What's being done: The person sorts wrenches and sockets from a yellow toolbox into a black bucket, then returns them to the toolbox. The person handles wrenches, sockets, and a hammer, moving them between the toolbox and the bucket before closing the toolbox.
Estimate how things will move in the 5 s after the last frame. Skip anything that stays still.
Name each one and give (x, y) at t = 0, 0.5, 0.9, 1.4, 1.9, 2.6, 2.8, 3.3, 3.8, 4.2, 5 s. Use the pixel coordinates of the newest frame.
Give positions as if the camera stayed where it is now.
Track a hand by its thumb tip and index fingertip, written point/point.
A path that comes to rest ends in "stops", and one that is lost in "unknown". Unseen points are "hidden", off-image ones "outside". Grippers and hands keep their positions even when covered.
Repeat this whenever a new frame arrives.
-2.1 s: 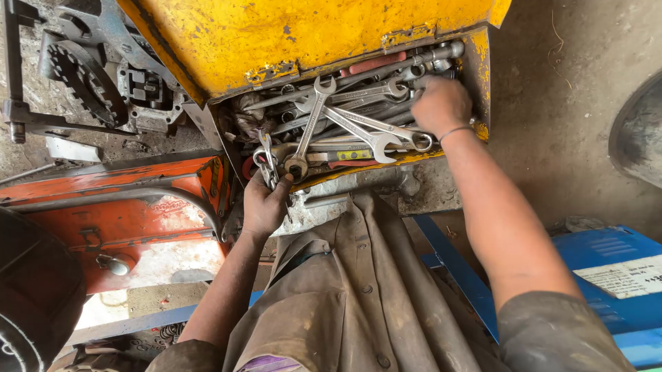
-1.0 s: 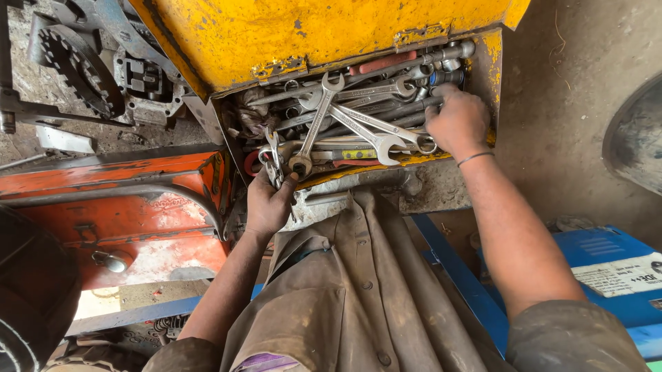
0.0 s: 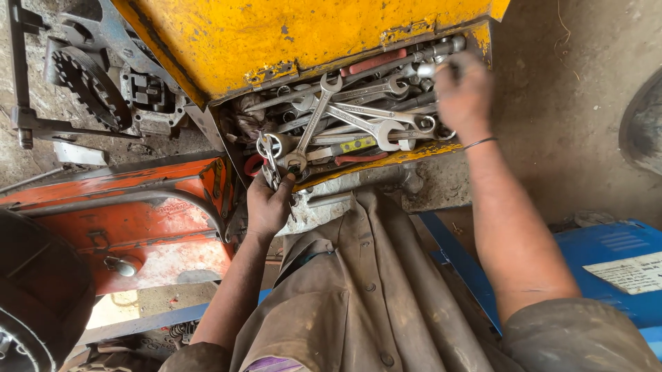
bunch of small steel wrenches: (271, 168) (267, 168) (262, 170) (242, 242) (187, 325) (146, 357) outside outside outside outside outside
small steel socket: (443, 70) (442, 96) (375, 160) (337, 217) hidden hidden hidden hidden hidden hidden hidden
long offset ring wrench: hidden hidden hidden outside outside outside outside outside outside (15, 356) outside
medium open-end wrench: hidden hidden hidden hidden hidden hidden hidden (101, 242) (101, 242) (67, 276) outside
left hand: (290, 176)/(288, 177) (288, 177)/(286, 176) (281, 180)/(277, 178) (256, 250)/(260, 243) (200, 334)/(210, 326) (172, 371)/(181, 342) outside/(149, 368) outside outside outside outside
right hand: (443, 67)/(443, 66) (438, 61)/(439, 64) (358, 144)/(355, 143) (313, 211)/(309, 200) (255, 275)/(259, 257) (281, 270)/(285, 256) (284, 270)/(288, 255) outside outside (79, 322)/(81, 310) (62, 329)/(81, 312)

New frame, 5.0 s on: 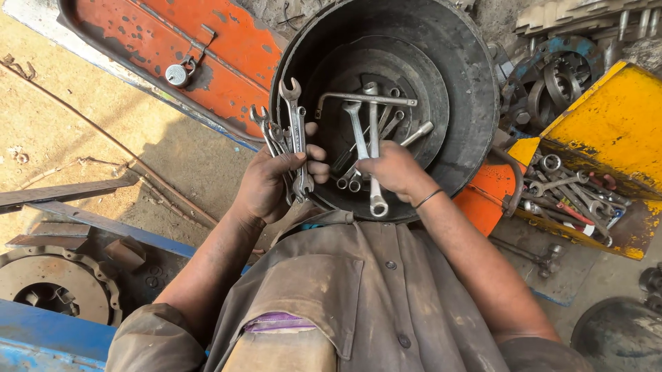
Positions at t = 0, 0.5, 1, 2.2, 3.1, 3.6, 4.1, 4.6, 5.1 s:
bunch of small steel wrenches: (289, 148) (288, 146) (286, 142) (284, 141) (282, 144) (282, 145) (276, 145) (385, 191) (414, 213)
long offset ring wrench: (374, 150) (349, 139) stops
medium open-end wrench: (359, 134) (329, 135) stops
slim double ring wrench: hidden (377, 129) (377, 129) (388, 131) (370, 108) stops
short flat ring wrench: hidden hidden hidden (358, 130) (371, 135) (378, 122) stops
left hand: (299, 155)/(312, 127) (298, 155)/(311, 128) (296, 151)/(309, 125) (294, 149)/(305, 125) (293, 153)/(305, 127) (292, 154)/(304, 128) (287, 149)/(294, 121) (400, 205)/(410, 178) (427, 223)/(432, 220)
right hand: (356, 163)/(356, 163) (368, 146)/(374, 151) (369, 157)/(365, 132) (392, 129)/(382, 121) (398, 126)/(393, 121) (400, 124)/(400, 118) (409, 136)/(408, 128) (441, 223)/(437, 209) (456, 204)/(443, 188)

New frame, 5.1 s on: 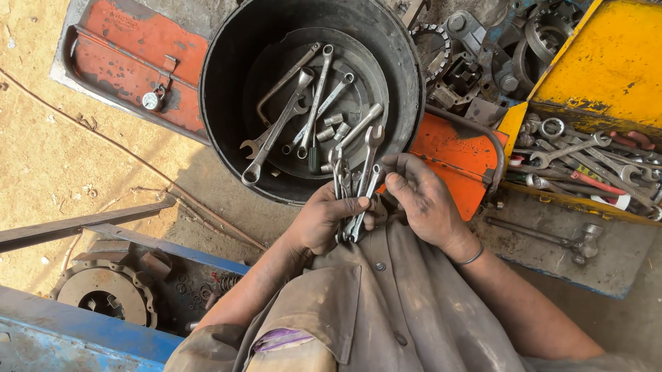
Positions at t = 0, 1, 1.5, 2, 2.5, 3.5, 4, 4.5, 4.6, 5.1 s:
bunch of small steel wrenches: (354, 191) (350, 194) (352, 196) (350, 196) (357, 193) (351, 193) (350, 197) (349, 194) (349, 195) (312, 160)
shiny double open-end wrench: (367, 170) (439, 180) (418, 187) (407, 178) (392, 178) (429, 177) (410, 176) (381, 174) (359, 183) (322, 160)
left hand: (366, 200)/(374, 197) (363, 195)/(378, 188) (357, 201)/(375, 174) (361, 202)/(378, 177) (373, 202)/(377, 193) (349, 192)/(369, 180) (331, 176)/(370, 177) (329, 173)/(365, 174) (331, 174)/(361, 177) (315, 155)/(331, 153)
right hand: (390, 176)/(385, 164) (454, 152)/(444, 162) (406, 180)/(399, 177) (385, 195)/(386, 184) (373, 197)/(373, 183) (410, 173)/(409, 174) (384, 178)/(385, 166) (384, 184)/(387, 143) (367, 200)/(369, 153) (429, 181)/(423, 166)

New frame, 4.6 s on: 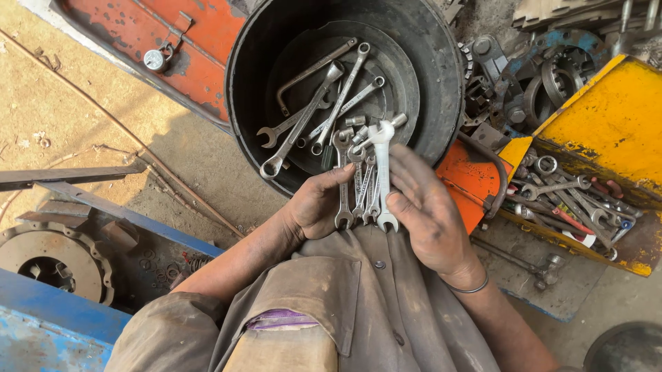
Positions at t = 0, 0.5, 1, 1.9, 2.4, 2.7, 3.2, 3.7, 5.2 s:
bunch of small steel wrenches: (361, 186) (331, 144) (349, 149) (332, 92) (400, 125) (400, 125) (400, 125) (400, 125) hidden
black plastic bucket: (344, 93) (344, 93) (344, 93) (344, 93) (344, 93) (344, 93) (366, 65) (413, 101) outside
shiny double open-end wrench: (384, 176) (343, 146) (364, 152) (339, 91) hidden hidden hidden hidden hidden
left hand: (350, 162)/(378, 170) (336, 139)/(353, 140) (367, 154)/(374, 148) (337, 91)/(343, 78) (403, 132)/(390, 79) (381, 146)/(385, 129) (395, 181)/(391, 162) (419, 172)/(412, 166) (529, 156)/(524, 154)
right hand: (391, 195)/(398, 146) (448, 185)/(444, 169) (423, 194)/(419, 185) (421, 194)/(416, 187) (417, 198)/(415, 190) (432, 210)/(430, 202) outside unknown

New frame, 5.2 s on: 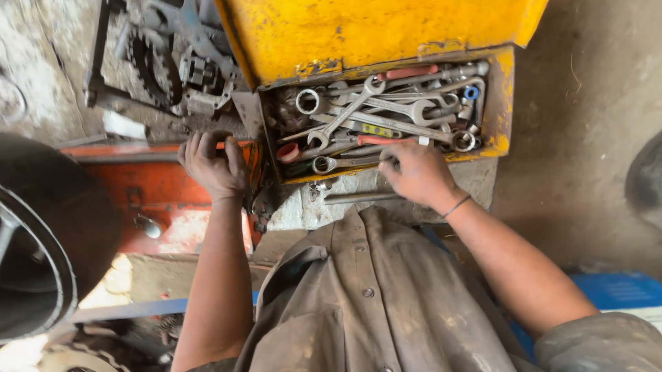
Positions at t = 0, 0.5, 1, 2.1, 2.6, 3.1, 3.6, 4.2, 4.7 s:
large open-end wrench: (393, 106) (392, 105) (389, 106) (405, 176) (404, 158) (432, 117) (424, 131) (404, 116) (405, 132)
right hand: (385, 163)/(390, 156) (417, 117)/(424, 109) (406, 117)/(421, 95) (350, 186)/(361, 173) (351, 176)/(361, 156) (378, 130)/(392, 96) (369, 142)/(385, 113) (355, 147)/(365, 115) (354, 148)/(364, 108)

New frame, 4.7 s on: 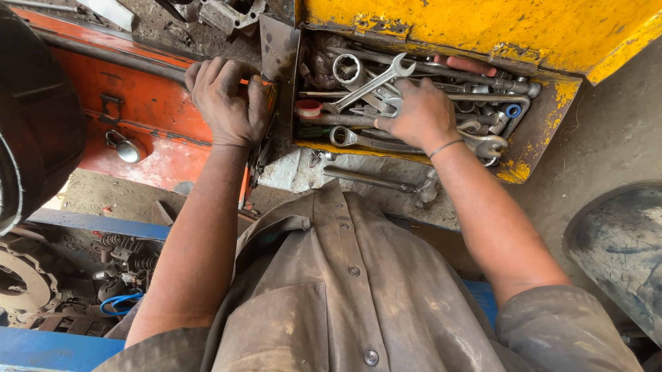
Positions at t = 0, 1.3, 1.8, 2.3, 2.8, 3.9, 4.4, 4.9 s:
large open-end wrench: (443, 126) (465, 165) (471, 174) (464, 169) (462, 163) (452, 158) (437, 109) (440, 141)
long double open-end wrench: (367, 87) (405, 102) (428, 80) (428, 80) (428, 80) (428, 80) hidden hidden
red-handled pliers: (398, 123) (398, 123) (398, 123) (398, 124) (375, 136) (364, 122) (364, 122) hidden
large heavy ring wrench: (416, 105) (416, 105) (416, 105) (416, 105) (416, 105) (416, 105) (416, 105) (441, 129)
left hand: (256, 77)/(254, 77) (259, 77)/(255, 78) (257, 76)/(255, 76) (256, 75)/(254, 76) (255, 74)/(254, 75) (257, 74)/(254, 75) (264, 68)/(259, 70) (289, 57)/(286, 51)
right hand: (379, 125)/(402, 84) (400, 153)/(426, 126) (400, 165)/(433, 108) (397, 168)/(419, 138) (384, 159)/(415, 140) (385, 155)/(405, 118) (375, 106)/(406, 53) (370, 132)/(403, 83)

